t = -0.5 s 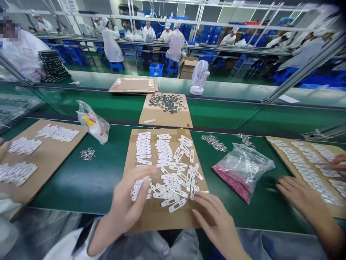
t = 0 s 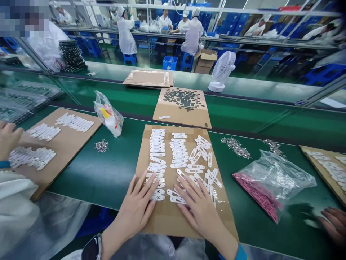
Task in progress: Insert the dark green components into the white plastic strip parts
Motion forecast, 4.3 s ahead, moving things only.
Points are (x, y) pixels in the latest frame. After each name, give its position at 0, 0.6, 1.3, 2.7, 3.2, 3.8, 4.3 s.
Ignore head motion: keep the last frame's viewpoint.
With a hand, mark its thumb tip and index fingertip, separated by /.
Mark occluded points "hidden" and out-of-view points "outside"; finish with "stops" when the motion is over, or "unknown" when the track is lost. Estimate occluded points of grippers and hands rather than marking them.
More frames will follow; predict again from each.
white slotted plastic strip: hidden hidden hidden hidden (189, 173) (174, 185) (176, 182)
left hand: (153, 197)/(160, 179) (167, 196)/(166, 169) (159, 200)/(163, 183) (153, 202)/(161, 189) (153, 202)/(161, 187) (157, 205)/(169, 193) (177, 204)/(180, 185)
right hand: (179, 201)/(173, 185) (184, 202)/(182, 181) (187, 196)/(185, 195) (191, 172)/(190, 173) (188, 174)/(186, 172) (201, 172)/(198, 169) (196, 172)/(200, 173)

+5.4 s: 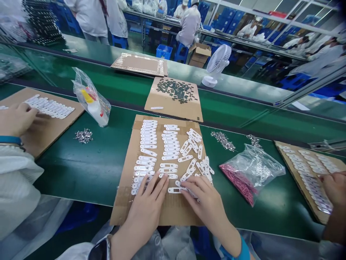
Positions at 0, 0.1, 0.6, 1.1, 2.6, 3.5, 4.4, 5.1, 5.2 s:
white plastic strip: (185, 189) (186, 183) (165, 154) hidden (156, 105) stops
white slotted plastic strip: hidden hidden hidden hidden hidden (176, 189) (171, 182) stops
white slotted plastic strip: hidden hidden hidden hidden hidden hidden (195, 201) (173, 203) (173, 203)
left hand: (159, 197)/(169, 180) (159, 200)/(169, 181) (130, 190)/(141, 179) (131, 187)/(140, 181) (132, 198)/(147, 190) (159, 211)/(172, 191) (162, 217)/(172, 201) (151, 218)/(170, 205) (159, 217)/(173, 201)
right hand: (184, 187)/(181, 184) (179, 180)/(178, 179) (174, 155)/(171, 156) (159, 113)/(161, 110) (177, 168)/(178, 170) (181, 192)/(178, 183) (198, 198)/(195, 203) (190, 204)/(183, 200) (179, 212)/(179, 203)

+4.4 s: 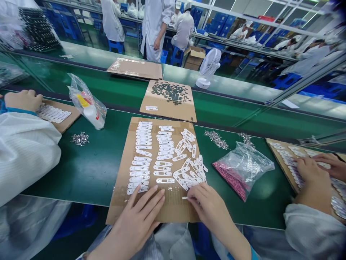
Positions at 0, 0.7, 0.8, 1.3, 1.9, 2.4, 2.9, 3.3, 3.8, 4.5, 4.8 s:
white slotted plastic strip: (189, 198) (167, 200) (167, 200) (168, 189) (165, 187) (165, 186) (165, 187) (163, 182) stops
white slotted plastic strip: hidden hidden hidden (194, 185) (170, 201) (169, 197) (168, 194) (167, 189) (166, 190) (165, 187) (165, 187)
white slotted plastic strip: hidden hidden hidden hidden hidden (196, 189) (182, 189) (172, 200) (168, 195) (165, 193) (165, 193)
white slotted plastic strip: hidden hidden hidden hidden hidden hidden hidden hidden (180, 171) (166, 201) (166, 198)
left hand: (156, 214)/(166, 198) (146, 215)/(165, 202) (154, 214)/(168, 198) (167, 219)/(167, 192) (160, 212)/(164, 190) (169, 223)/(169, 195) (174, 225)/(173, 196) (151, 218)/(168, 197) (168, 221)/(174, 200) (138, 213)/(141, 190) (139, 213)/(137, 187)
right hand: (191, 195)/(189, 200) (183, 201)/(177, 197) (173, 208)/(173, 200) (191, 183)/(190, 181) (172, 197)/(171, 199) (187, 186)/(190, 182) (191, 195)/(188, 195) (177, 208)/(172, 204) (181, 166)/(181, 171) (174, 206)/(165, 202) (172, 203)/(168, 199)

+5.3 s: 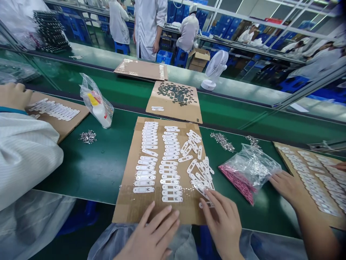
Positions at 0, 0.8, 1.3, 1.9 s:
left hand: (169, 240)/(181, 223) (149, 214)/(160, 196) (154, 210)/(154, 181) (150, 211)/(151, 182)
right hand: (204, 200)/(204, 191) (199, 187)/(198, 186) (200, 188)/(198, 186) (203, 188)/(198, 185)

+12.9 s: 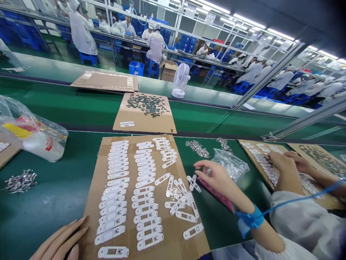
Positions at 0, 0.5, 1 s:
white plastic strip: (194, 183) (196, 180) (191, 218)
right hand: (195, 170)/(193, 168) (190, 172)/(193, 177) (189, 196)/(189, 204)

